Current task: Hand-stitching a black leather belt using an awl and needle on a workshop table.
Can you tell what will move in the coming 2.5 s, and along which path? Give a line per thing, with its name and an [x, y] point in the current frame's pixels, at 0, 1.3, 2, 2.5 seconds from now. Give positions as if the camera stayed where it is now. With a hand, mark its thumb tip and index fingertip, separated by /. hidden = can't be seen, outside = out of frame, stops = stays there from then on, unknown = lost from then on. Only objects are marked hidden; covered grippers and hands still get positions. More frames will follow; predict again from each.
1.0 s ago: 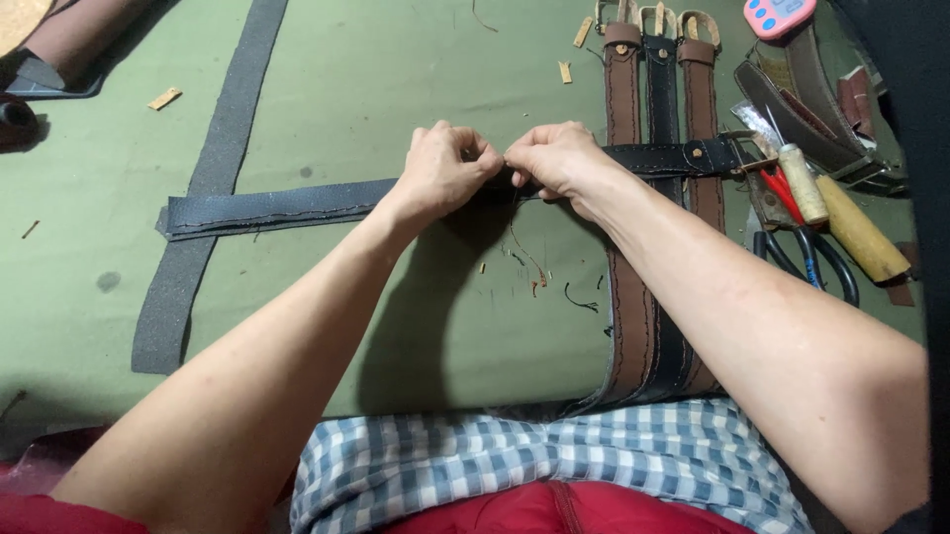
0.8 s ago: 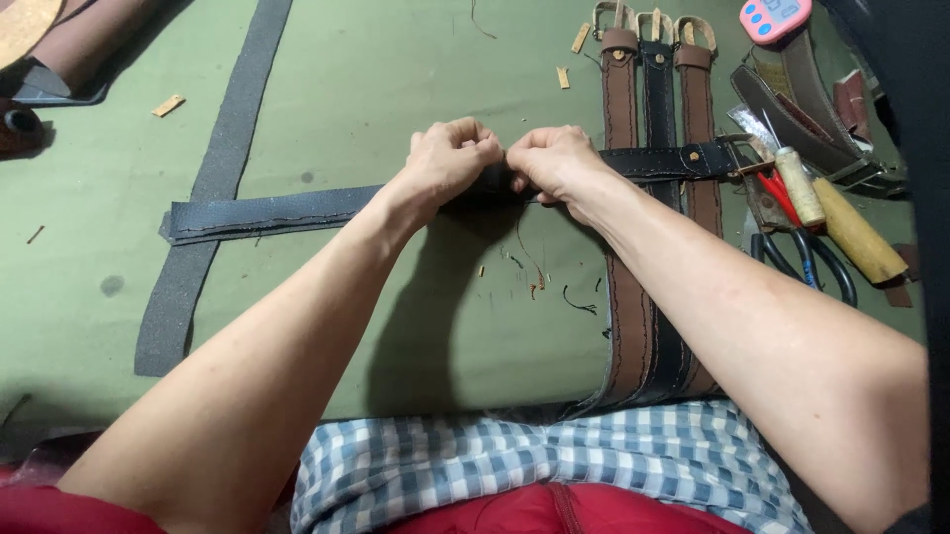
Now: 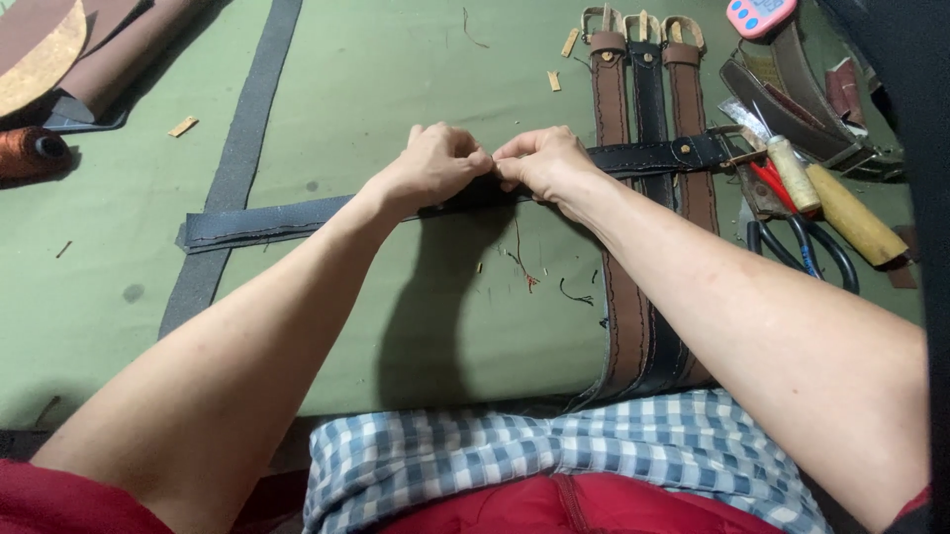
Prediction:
thin brown stitching thread: [517, 220] [454, 205] stops
left hand: [489, 163]/[485, 170] [443, 167]/[448, 162] [381, 175]/[374, 174] [374, 161]/[377, 170]
right hand: [495, 173]/[493, 165] [520, 167]/[492, 158] stops

